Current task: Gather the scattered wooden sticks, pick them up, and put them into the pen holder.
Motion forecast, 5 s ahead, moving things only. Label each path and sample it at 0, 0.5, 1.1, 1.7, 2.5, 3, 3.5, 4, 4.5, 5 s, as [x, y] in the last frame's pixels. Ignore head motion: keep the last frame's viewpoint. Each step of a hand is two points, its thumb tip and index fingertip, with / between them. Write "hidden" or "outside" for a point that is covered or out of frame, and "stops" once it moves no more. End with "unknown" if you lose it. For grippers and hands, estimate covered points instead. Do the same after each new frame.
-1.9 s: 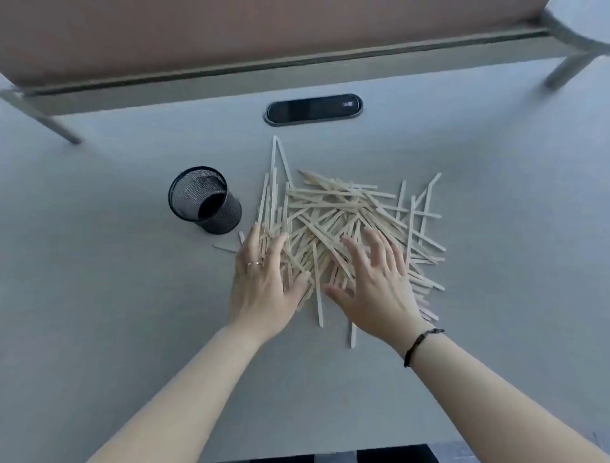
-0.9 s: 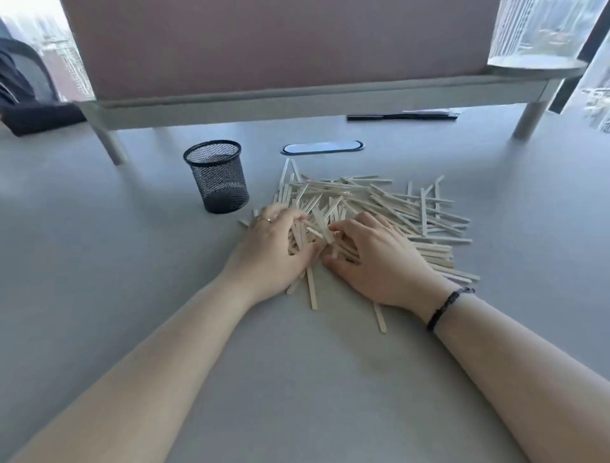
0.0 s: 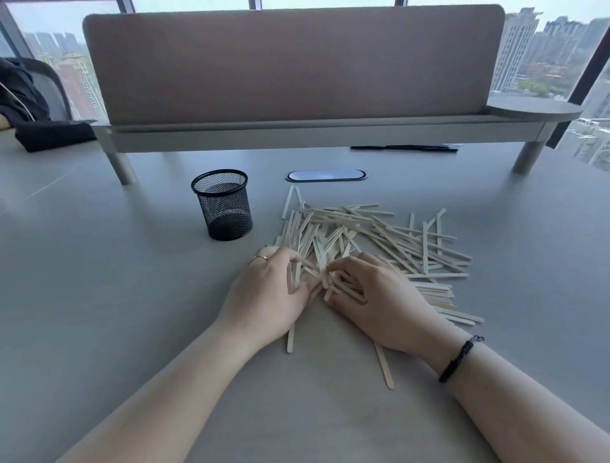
bundle of wooden sticks: [296, 263] [289, 254] [282, 258] [272, 260] [298, 231] [333, 229] [257, 223] [236, 228] [243, 232] [244, 230]
bundle of wooden sticks: hidden hidden hidden hidden hidden hidden hidden [353, 221] [351, 221] [344, 206]
left hand: [303, 282]/[300, 257] [277, 279]/[285, 270] [264, 269]/[280, 256] [258, 256]/[274, 237] [287, 232]/[298, 206] [325, 254]/[313, 243] [277, 209]/[257, 254] [263, 202]/[248, 250] [268, 206]/[254, 253] [266, 207]/[253, 255]
right hand: [328, 297]/[325, 267] [327, 298]/[325, 267] [319, 299]/[317, 264] [321, 299]/[318, 264] [327, 253]/[321, 258] [313, 199]/[307, 229] [271, 202]/[285, 203] [318, 215]/[346, 206] [326, 214]/[342, 217] [334, 203]/[345, 211]

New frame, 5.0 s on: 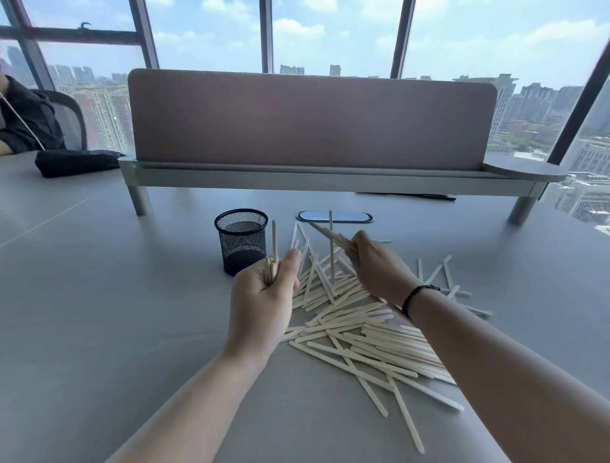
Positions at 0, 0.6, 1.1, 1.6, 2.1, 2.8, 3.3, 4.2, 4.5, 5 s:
bundle of wooden sticks: [271, 272] [275, 275] [277, 275] [278, 277] [278, 278] [279, 277] [273, 279] [251, 296] [225, 288] [210, 282]
bundle of wooden sticks: [357, 250] [385, 238] [398, 225] [386, 243] [376, 256] [386, 278] [378, 279] [340, 286] [287, 194] [249, 212]
left hand: [294, 251]/[277, 296] [300, 256]/[283, 299] [301, 257]/[281, 297] [306, 256]/[282, 297] [304, 258]/[286, 298] [300, 260]/[289, 299] [301, 260]/[280, 307] [270, 247]/[241, 295] [237, 241]/[215, 284] [214, 234]/[199, 278]
right hand: [348, 246]/[358, 254] [367, 222]/[375, 248] [380, 200]/[391, 235] [368, 210]/[385, 240] [361, 221]/[380, 247] [368, 222]/[382, 263] [351, 240]/[382, 264] [308, 244]/[337, 286] [268, 141]/[292, 174] [232, 154]/[236, 162]

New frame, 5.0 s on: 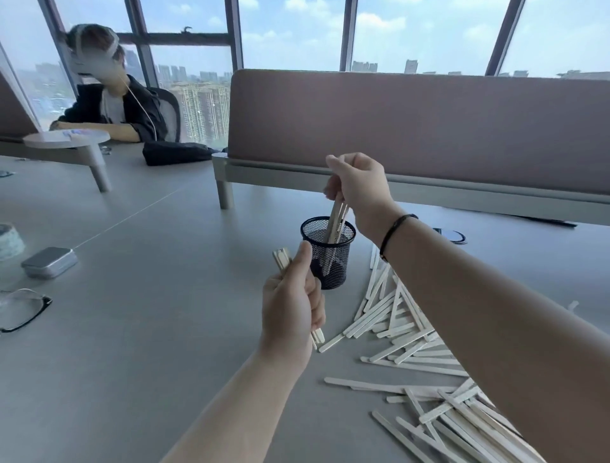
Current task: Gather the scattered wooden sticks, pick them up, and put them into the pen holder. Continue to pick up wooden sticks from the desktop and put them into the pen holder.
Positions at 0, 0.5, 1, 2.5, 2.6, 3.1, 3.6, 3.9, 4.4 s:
bundle of wooden sticks: [297, 296] [314, 183] [323, 236] stops
bundle of wooden sticks: [336, 221] [343, 235] stops
bundle of wooden sticks: hidden hidden hidden [391, 323] [391, 324] [391, 323] [396, 319] [395, 316] [395, 275]
left hand: [309, 247]/[292, 294] [325, 151]/[320, 177] [413, 226]/[405, 220] [414, 339]/[395, 319] [409, 339]/[396, 326] [401, 328]/[395, 324] [403, 325]/[397, 296] [399, 325]/[395, 298] [405, 271]/[404, 286]
right hand: [330, 160]/[334, 170] [464, 235]/[475, 228] [472, 256]/[479, 251] [484, 298]/[497, 291] [482, 299]/[495, 291] [476, 303]/[489, 294] [471, 305]/[484, 296] stops

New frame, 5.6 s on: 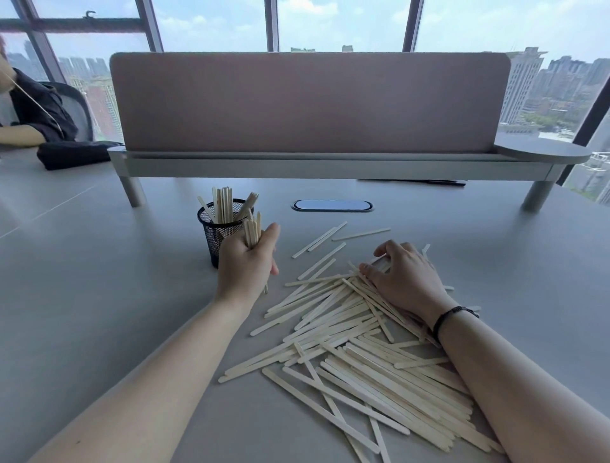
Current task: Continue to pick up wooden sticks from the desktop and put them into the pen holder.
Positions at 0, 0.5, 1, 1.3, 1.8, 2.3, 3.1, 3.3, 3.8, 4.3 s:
bundle of wooden sticks: [254, 244] [258, 242] [263, 242] [271, 254] [293, 275] [291, 270] [284, 263] stops
bundle of wooden sticks: hidden hidden hidden hidden [403, 305] [384, 292] [375, 269] [370, 279] [404, 249] [399, 267]
left hand: [271, 224]/[268, 265] [280, 232]/[254, 265] [283, 235]/[254, 264] [295, 247]/[266, 277] [317, 270]/[278, 293] [314, 264]/[275, 287] [310, 255]/[276, 285] stops
right hand: [361, 264]/[375, 255] [305, 232]/[315, 222] [338, 249]/[339, 251] [358, 285]/[358, 278] [349, 312]/[363, 279] [346, 286]/[377, 291] [331, 273]/[366, 273] [327, 272]/[372, 284] [378, 214]/[400, 255] [376, 231]/[389, 264]

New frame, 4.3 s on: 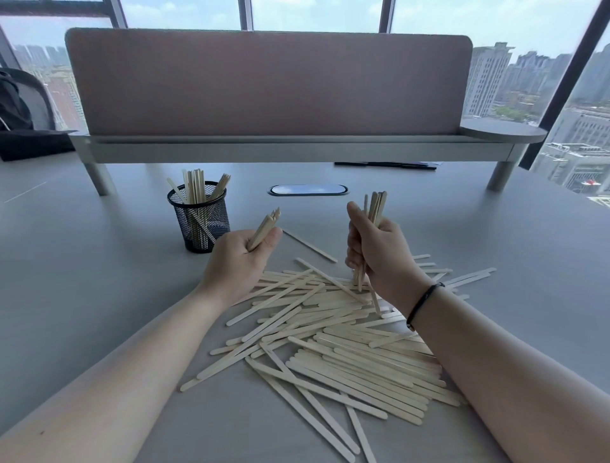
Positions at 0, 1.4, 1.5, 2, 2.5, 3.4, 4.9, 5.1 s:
bundle of wooden sticks: [256, 240] [242, 231] [246, 232] [248, 233] [252, 234] [237, 225] [230, 226] [202, 209]
bundle of wooden sticks: [369, 239] [328, 267] [329, 268] [329, 273] [316, 284] [325, 224] [290, 227] [255, 176]
left hand: [279, 227]/[249, 263] [261, 217]/[238, 257] [264, 217]/[241, 258] [267, 219]/[242, 258] [272, 220]/[246, 259] [249, 210]/[236, 249] [249, 207]/[229, 247] [226, 193]/[212, 227]
right hand: [346, 206]/[359, 236] [298, 289]/[312, 278] [299, 289]/[310, 277] [299, 281]/[314, 278] [303, 276]/[303, 282] [294, 224]/[330, 237] [263, 181]/[289, 207] [229, 122]/[260, 151]

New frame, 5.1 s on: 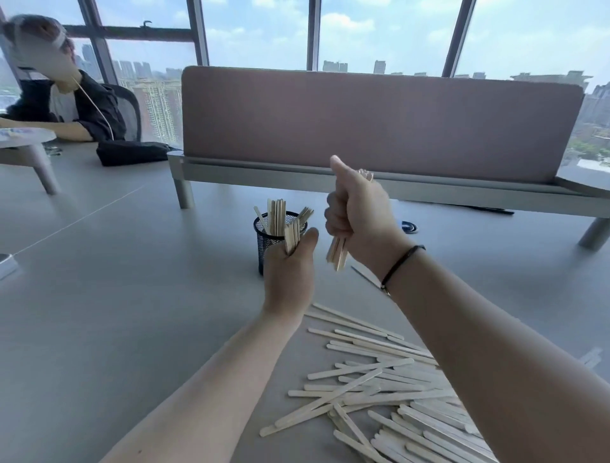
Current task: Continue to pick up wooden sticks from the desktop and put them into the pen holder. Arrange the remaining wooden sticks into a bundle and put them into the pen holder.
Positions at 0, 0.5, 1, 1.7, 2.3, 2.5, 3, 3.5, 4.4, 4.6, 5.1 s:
bundle of wooden sticks: [292, 245] [254, 176] [274, 221] hidden hidden hidden hidden hidden hidden hidden hidden
bundle of wooden sticks: [350, 221] [281, 217] [282, 229] hidden hidden hidden hidden hidden hidden hidden hidden
pile of loose wooden sticks: [400, 391] [400, 391] [400, 391] [400, 391] [400, 391] [389, 378] [406, 369] [403, 349] [402, 341] [394, 340] [382, 330]
left hand: [315, 232]/[299, 264] [258, 141]/[266, 175] [269, 173]/[273, 180] [384, 308]/[369, 298] [397, 422]/[400, 316] [386, 454]/[412, 332] [415, 439]/[424, 341] [413, 383]/[394, 322] [402, 385]/[387, 301] [400, 380]/[387, 309] [398, 368]/[374, 305]
right hand: [331, 167]/[360, 198] [275, 158]/[282, 180] [284, 182]/[279, 199] [383, 280]/[392, 279] [415, 322]/[402, 304] [455, 331]/[451, 309] [439, 326]/[442, 314] [409, 331]/[404, 321] [437, 292]/[440, 283] [419, 297]/[419, 283] [418, 401]/[414, 303]

